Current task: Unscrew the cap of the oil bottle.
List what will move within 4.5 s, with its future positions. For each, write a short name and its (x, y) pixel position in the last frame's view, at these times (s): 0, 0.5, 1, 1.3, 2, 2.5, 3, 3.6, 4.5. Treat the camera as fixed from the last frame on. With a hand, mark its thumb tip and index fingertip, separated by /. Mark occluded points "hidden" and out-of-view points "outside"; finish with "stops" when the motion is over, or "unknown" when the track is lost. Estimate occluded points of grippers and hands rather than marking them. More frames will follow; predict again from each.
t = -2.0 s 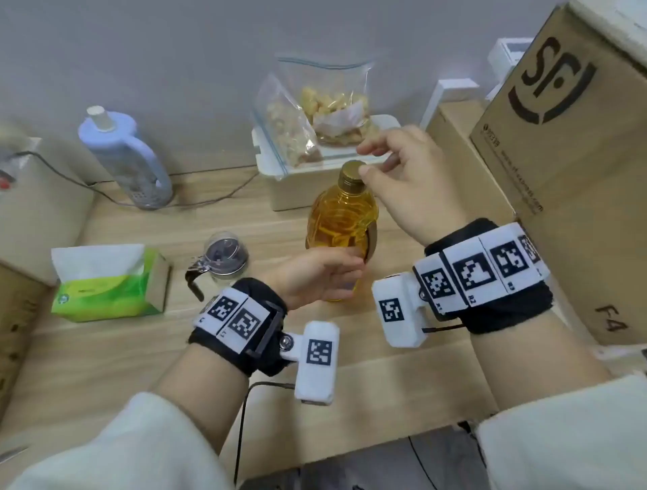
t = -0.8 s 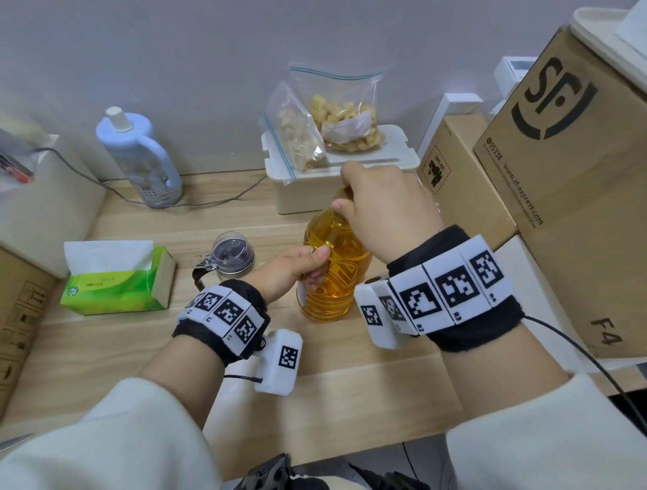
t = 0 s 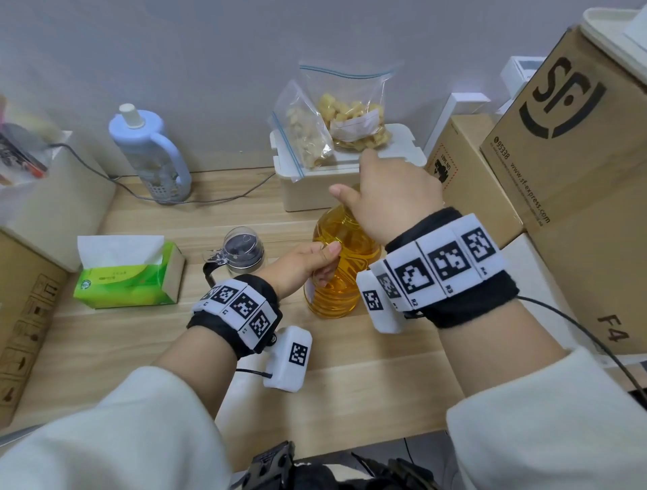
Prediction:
small gold bottle cap: hidden hidden hidden (350, 191) hidden hidden (351, 191) (356, 169) (402, 313)
right hand: (331, 181)/(361, 166) (333, 175)/(364, 169) (336, 179)/(366, 174) (343, 196)/(340, 181) (332, 186)/(353, 177) (348, 194)/(344, 184) (328, 198)/(339, 178) (342, 167)/(351, 157) (406, 304)/(397, 301)

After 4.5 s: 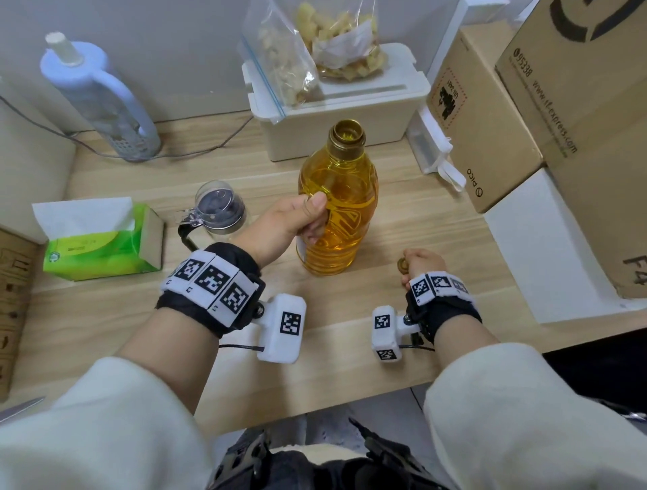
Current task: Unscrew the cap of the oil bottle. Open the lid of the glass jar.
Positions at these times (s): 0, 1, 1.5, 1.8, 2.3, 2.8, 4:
large plastic bottle of yellow oil: (338, 204) (324, 181) stops
small gold bottle cap: (403, 266) (386, 263) (386, 263) (386, 263) hidden hidden hidden
clear glass jar: hidden (226, 243) (227, 241) (214, 248) (171, 263) stops
metal jar lid with black handle: hidden (217, 207) (214, 217) (204, 211) (156, 193) (144, 188) (128, 182)
left hand: (328, 189)/(313, 227) (190, 252)/(180, 221) (235, 270)/(208, 236) (245, 263)/(211, 220) (194, 281)/(173, 240) (191, 283)/(175, 239) (198, 274)/(179, 222)
right hand: (407, 255)/(397, 253) (236, 210)/(222, 198) (202, 243)/(194, 184) (186, 245)/(188, 184) (117, 249)/(130, 160) (116, 251)/(110, 151) (106, 234)/(112, 162)

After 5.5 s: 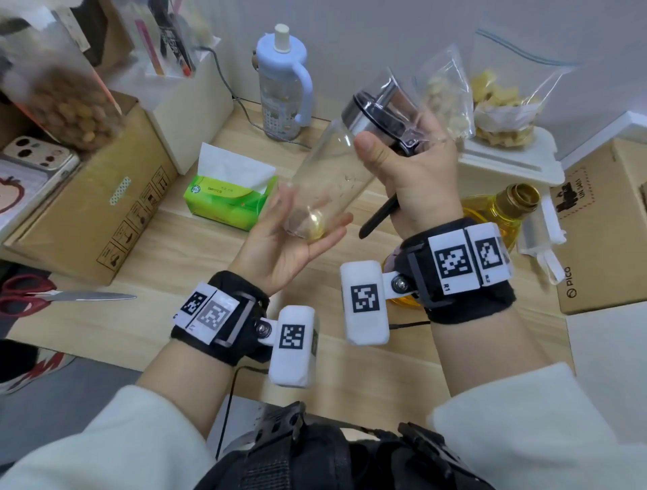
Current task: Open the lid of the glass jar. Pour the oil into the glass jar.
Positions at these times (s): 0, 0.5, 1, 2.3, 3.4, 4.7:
large plastic bottle of yellow oil: (483, 222) (483, 222) (483, 222) (483, 222) (483, 222) (420, 267)
clear glass jar: (329, 182) (319, 200) (318, 215) (273, 198) (334, 267) (334, 244)
metal jar lid with black handle: (381, 116) (365, 135) (357, 144) (337, 196) (345, 214) (345, 214)
left hand: (297, 182)/(318, 183) (296, 185)/(297, 178) (329, 239)/(330, 186) (295, 210)/(288, 179) (358, 291)/(344, 242) (352, 282)/(342, 221)
right hand: (348, 132)/(373, 89) (334, 158)/(364, 106) (332, 167)/(348, 124) (331, 183)/(331, 193) (405, 252)/(397, 259) (398, 270)/(448, 289)

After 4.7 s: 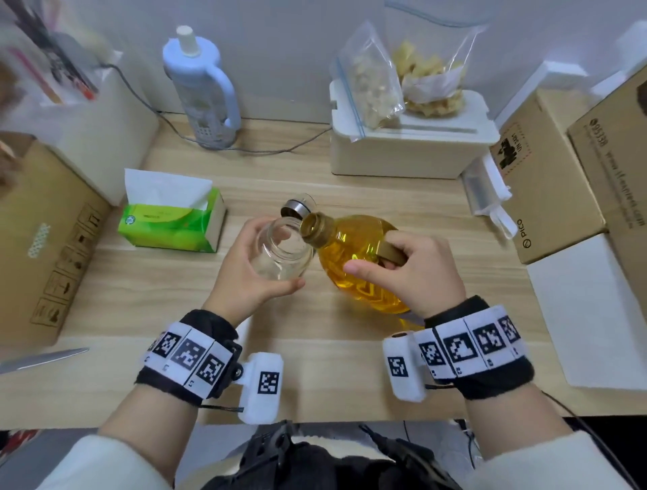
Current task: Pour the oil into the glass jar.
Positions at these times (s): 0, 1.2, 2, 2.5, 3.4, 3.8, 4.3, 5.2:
large plastic bottle of yellow oil: (366, 258) (393, 260) (380, 271) (378, 283) (376, 283) stops
clear glass jar: (281, 251) (284, 263) (287, 275) (287, 288) stops
left hand: (308, 285)/(285, 225) (300, 295)/(290, 239) (309, 308)/(293, 249) (309, 320)/(294, 263) stops
right hand: (346, 266)/(400, 273) (340, 274)/(398, 264) (340, 289)/(400, 273) (342, 300)/(402, 283) (337, 300)/(394, 286) stops

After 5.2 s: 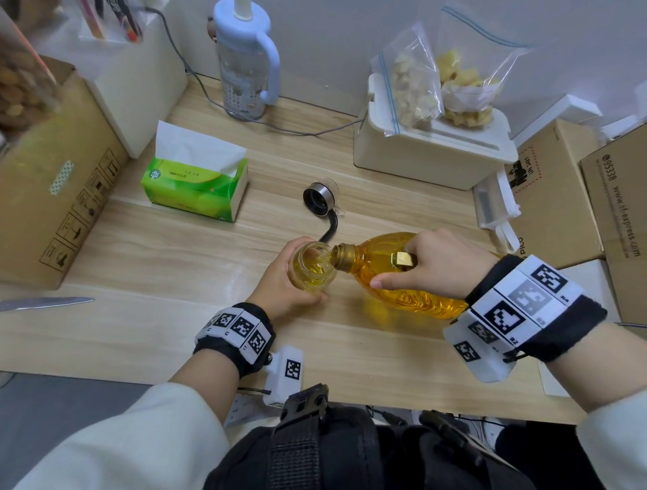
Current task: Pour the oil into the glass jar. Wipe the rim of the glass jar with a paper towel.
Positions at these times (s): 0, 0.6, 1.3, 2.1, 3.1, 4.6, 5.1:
large plastic bottle of yellow oil: (408, 273) (408, 273) (408, 276) (410, 274) (410, 272) (400, 236) (428, 204)
clear glass jar: (312, 267) (312, 266) (312, 266) (312, 267) (312, 267) (305, 257) (294, 238)
left hand: (328, 300)/(318, 244) (329, 299)/(319, 243) (329, 301)/(318, 243) (329, 300)/(318, 243) (327, 299)/(316, 244) (324, 290)/(303, 234) (311, 268)/(290, 216)
right hand: (369, 285)/(426, 274) (370, 285)/(427, 275) (367, 285)/(425, 275) (369, 285)/(428, 275) (369, 285)/(426, 274) (407, 204)/(435, 239) (471, 184)/(467, 190)

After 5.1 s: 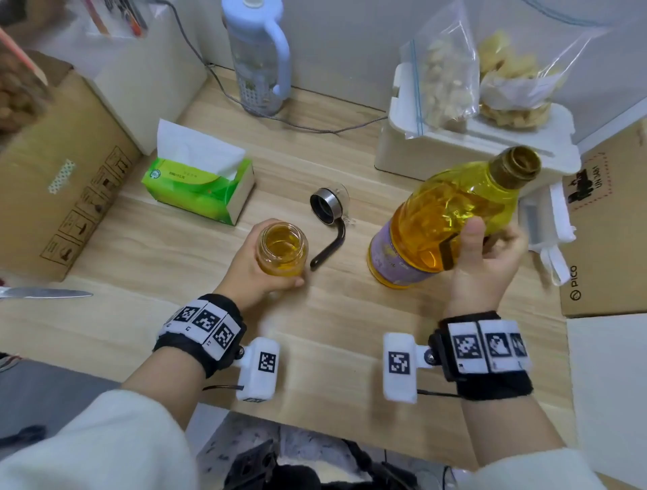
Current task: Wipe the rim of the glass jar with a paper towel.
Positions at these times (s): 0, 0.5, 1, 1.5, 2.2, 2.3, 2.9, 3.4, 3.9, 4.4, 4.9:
large plastic bottle of yellow oil: (445, 222) (461, 216) stops
clear glass jar: (282, 252) (264, 247) (264, 247) (264, 247) (264, 247) (264, 247) (264, 247) (277, 237) (283, 237) (282, 242) (285, 249)
white paper towel: (200, 150) (200, 150) (172, 73) (179, 168) (168, 111) (187, 127) (337, 223) (307, 243) (315, 240) (312, 249) (314, 255)
green tissue pack: (198, 188) (198, 188) (202, 185) (214, 194) (206, 187) (205, 186) (196, 179) stops
left hand: (301, 285)/(284, 226) (238, 253)/(236, 214) (206, 194)/(185, 151) (174, 198)/(164, 171) (161, 109)/(193, 91) (180, 129)/(193, 100) (249, 270)/(258, 190) (293, 266)/(288, 217) (297, 270)/(294, 216) (288, 277)/(288, 205) (289, 285)/(289, 207)
right hand: (482, 215)/(489, 214) (166, 137)/(168, 126) (177, 44)/(172, 49) (198, 152)/(207, 155) (167, 133)/(203, 94) (200, 135)/(249, 98) (369, 198)/(356, 218) (309, 244)/(308, 223) (319, 244)/(312, 219) (316, 247)/(308, 233) (318, 252)/(308, 237)

